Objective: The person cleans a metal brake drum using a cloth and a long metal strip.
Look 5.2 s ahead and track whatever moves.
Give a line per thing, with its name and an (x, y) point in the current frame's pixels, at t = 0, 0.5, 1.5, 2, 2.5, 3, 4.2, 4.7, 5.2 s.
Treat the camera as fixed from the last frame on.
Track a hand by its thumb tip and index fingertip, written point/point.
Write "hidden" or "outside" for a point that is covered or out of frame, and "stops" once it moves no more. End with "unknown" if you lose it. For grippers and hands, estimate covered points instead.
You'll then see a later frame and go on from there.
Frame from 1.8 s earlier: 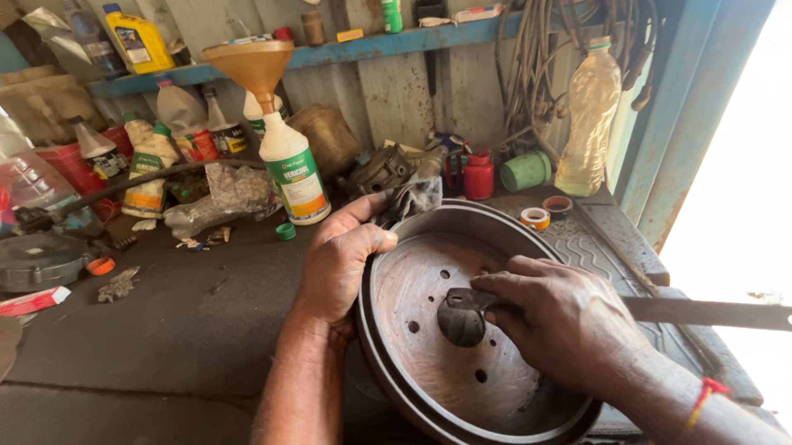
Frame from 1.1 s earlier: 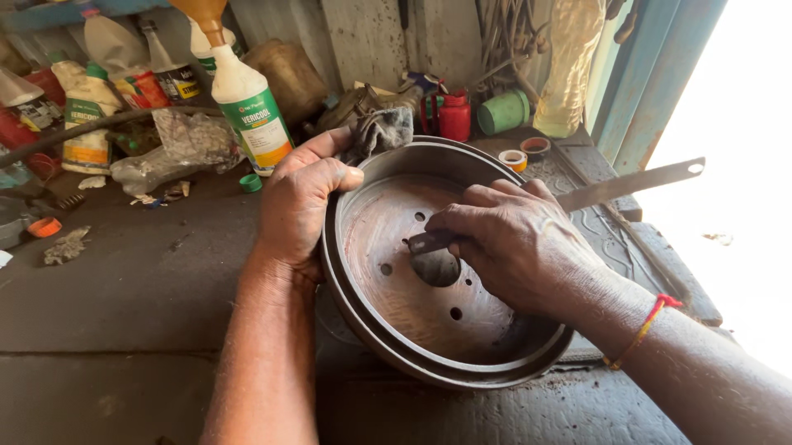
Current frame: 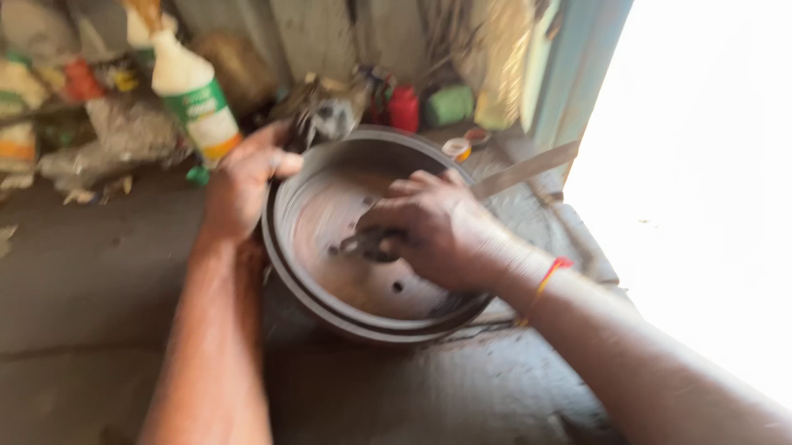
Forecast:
round metal brake drum: (377, 237) (372, 239) (362, 243) (364, 247) (363, 242) (355, 248) (366, 245) (373, 240) (376, 242)
dark grey cloth rag: (324, 121) (310, 124) (308, 126) (306, 129) (311, 126) (298, 129) (310, 128) stops
long flat metal strip: (483, 189) (561, 156) (534, 199) (551, 193) (525, 212) (551, 212) (575, 217) (610, 238) (612, 237)
left hand: (291, 159)/(317, 125) (278, 161)/(295, 126) (278, 163)/(297, 127) (278, 166)/(301, 131) (281, 162)/(303, 127) (273, 166)/(294, 127) (283, 163)/(308, 131) stops
right hand: (388, 250)/(366, 229) (444, 218)/(424, 213) (408, 257)/(401, 245) (418, 257)/(413, 244) (398, 268)/(388, 258) (419, 264)/(412, 251) (420, 239)/(427, 215) (464, 185)/(477, 178) (463, 186)/(477, 179)

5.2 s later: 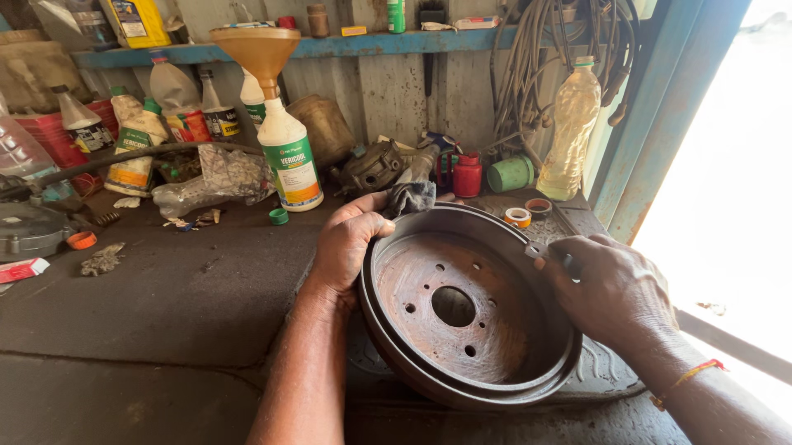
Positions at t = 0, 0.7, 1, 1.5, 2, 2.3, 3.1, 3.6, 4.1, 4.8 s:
round metal brake drum: (468, 304) (465, 315) (463, 316) (467, 322) stops
dark grey cloth rag: (411, 199) (407, 230) (405, 233) (399, 222) hidden hidden hidden (469, 278) hidden hidden
long flat metal strip: (699, 329) (701, 322) (704, 330) (680, 320) (674, 317) (674, 317) (667, 313) stops
left hand: (387, 223)/(409, 195) (389, 251)/(409, 228) (390, 255)/(406, 231) (385, 227)/(382, 210) (474, 282)/(480, 267) (474, 313)/(505, 306) (400, 349)/(393, 347) (452, 284)/(458, 278) (424, 325)/(419, 320) (466, 281)/(456, 270)
right hand: (543, 261)/(554, 255) (541, 261)/(556, 252) (557, 244)/(569, 238) (552, 241)/(557, 241) (549, 252)/(552, 244) (545, 253)/(551, 244) (543, 251)/(547, 245) (546, 256)/(551, 250) (538, 257)/(548, 254) (542, 258)/(544, 255)

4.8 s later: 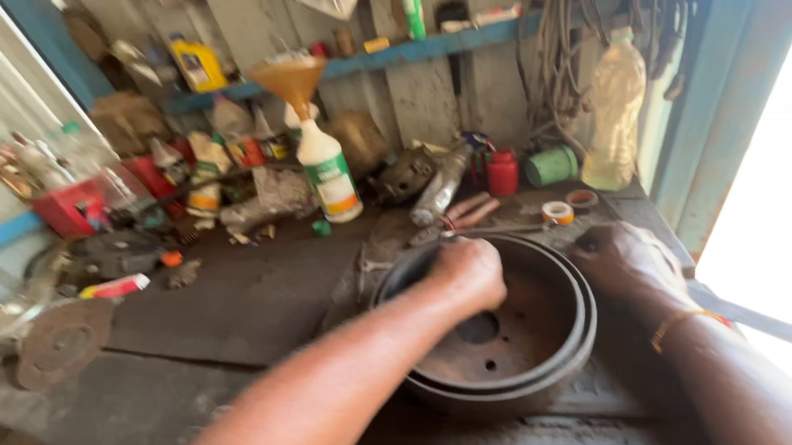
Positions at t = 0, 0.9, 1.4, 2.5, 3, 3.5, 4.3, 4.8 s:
dark grey cloth rag: hidden (489, 249) (500, 330) hidden (518, 366) (312, 319) (569, 323) (431, 358)
long flat metal strip: (724, 309) (721, 310) (724, 310) (728, 308) (704, 301) (718, 307) (742, 315) (733, 313)
left hand: (486, 283)/(478, 271) (449, 262)/(473, 252) (456, 306)/(488, 306) (486, 378)/(473, 383) (510, 374)/(540, 375) (307, 295)/(322, 288) (560, 351)/(539, 362) (462, 337)/(446, 350)

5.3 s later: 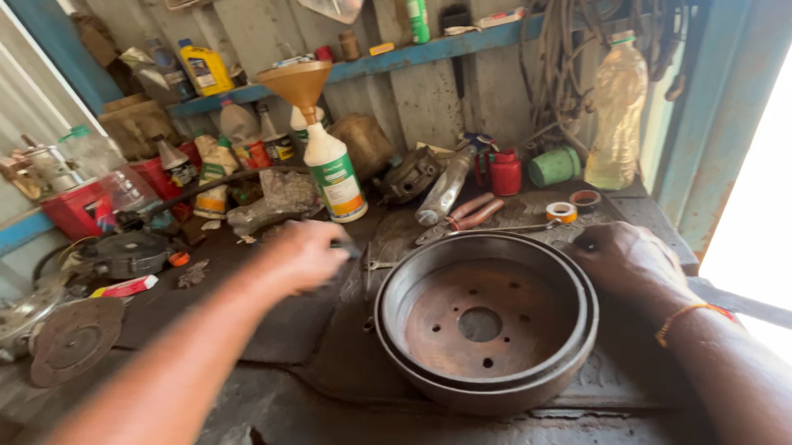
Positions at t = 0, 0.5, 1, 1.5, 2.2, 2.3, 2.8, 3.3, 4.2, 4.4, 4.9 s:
round metal brake drum: (485, 321) (490, 321) (479, 322) (489, 323) (500, 325) (498, 324) (481, 325) (487, 327) stops
dark grey cloth rag: (345, 250) (410, 247) (419, 247) (537, 244) (406, 249) stops
long flat metal strip: (728, 300) (721, 298) (700, 291) (692, 285) (696, 281) (675, 277) (552, 254) (543, 285) (547, 265) (531, 278) (544, 290)
left hand: (345, 254)/(345, 247) (416, 255)/(410, 267) (416, 275)/(407, 264) (504, 247)/(529, 231) (398, 257)/(403, 265) (397, 256)/(396, 263) (394, 256)/(401, 267) (396, 257)/(400, 276) (395, 256)/(405, 272) stops
right hand: (566, 249)/(577, 247) (573, 250)/(589, 243) (569, 249)/(585, 244) (566, 250)/(578, 242) (577, 253)/(579, 234) (582, 242)/(584, 227) (453, 284)/(451, 268) (440, 305)/(424, 299) (439, 312)/(437, 309) (437, 315)/(423, 306) (441, 333)/(432, 331)

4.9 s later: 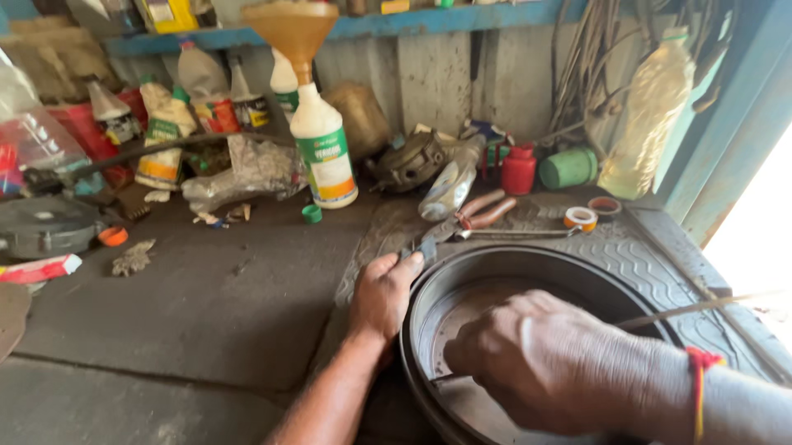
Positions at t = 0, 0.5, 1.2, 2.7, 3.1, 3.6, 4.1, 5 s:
dark grey cloth rag: (422, 250) (424, 255) (421, 253) (451, 239) (462, 285) (457, 250) (434, 334) (443, 361)
long flat metal strip: (637, 321) (645, 290) (607, 308) (644, 242) (502, 244) (456, 178) (419, 184) (439, 192)
left hand: (418, 255)/(424, 276) (418, 259)/(426, 280) (418, 256)/(424, 278) (441, 219)/(434, 219) (437, 223)/(453, 245) (393, 202)/(415, 170) (383, 206)/(404, 176) (404, 210)/(424, 183)
right hand: (492, 363)/(478, 359) (483, 315)/(472, 308) (483, 353)/(461, 342) (524, 212)/(514, 178) (465, 247)/(450, 193) (472, 248)/(464, 223) (461, 342)/(452, 314) (471, 384)/(442, 365)

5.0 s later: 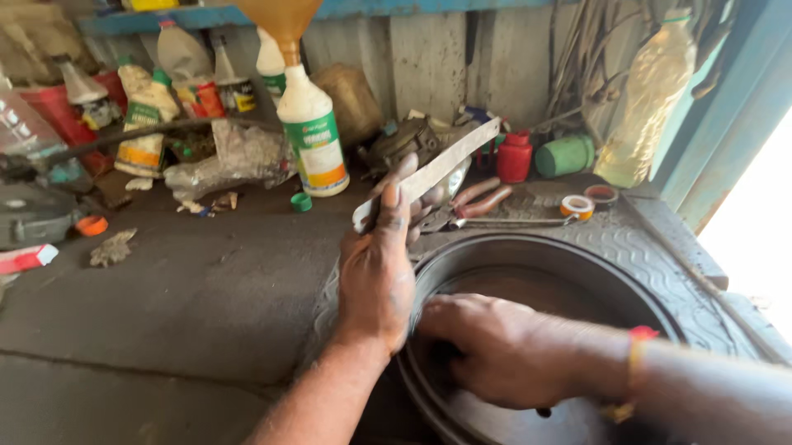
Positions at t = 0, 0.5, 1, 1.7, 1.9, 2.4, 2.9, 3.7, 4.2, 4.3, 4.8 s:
round metal brake drum: (540, 342) (540, 342) (540, 342) (540, 342) (540, 342) (540, 342) (540, 342) (540, 342) (521, 337) (525, 343) (528, 338)
dark grey cloth rag: (433, 352) (476, 298) (555, 257) (447, 308) (444, 367) (500, 219) (383, 225) (415, 249) (420, 250) stops
long flat metal strip: (431, 173) (426, 175) (429, 173) (422, 168) (417, 172) (419, 162) (418, 180) (700, 302) (674, 332) (663, 304) hidden
left hand: (392, 192)/(414, 164) (388, 195)/(410, 164) (388, 193)/(412, 164) (385, 192)/(410, 160) (382, 193)/(408, 161) (379, 189)/(404, 162) (347, 187)/(388, 179) (410, 221)/(412, 223) (413, 225)/(417, 232) (415, 228)/(420, 236) (414, 227)/(421, 243)
right hand: (462, 377)/(432, 357) (527, 300)/(496, 272) (548, 324)/(522, 294) (465, 307)/(461, 283) (467, 379)/(426, 348) (527, 234)/(511, 221) (443, 188)/(413, 145) (520, 357)/(524, 333) (501, 354)/(483, 345) (503, 331)/(481, 324) (500, 343)/(483, 328)

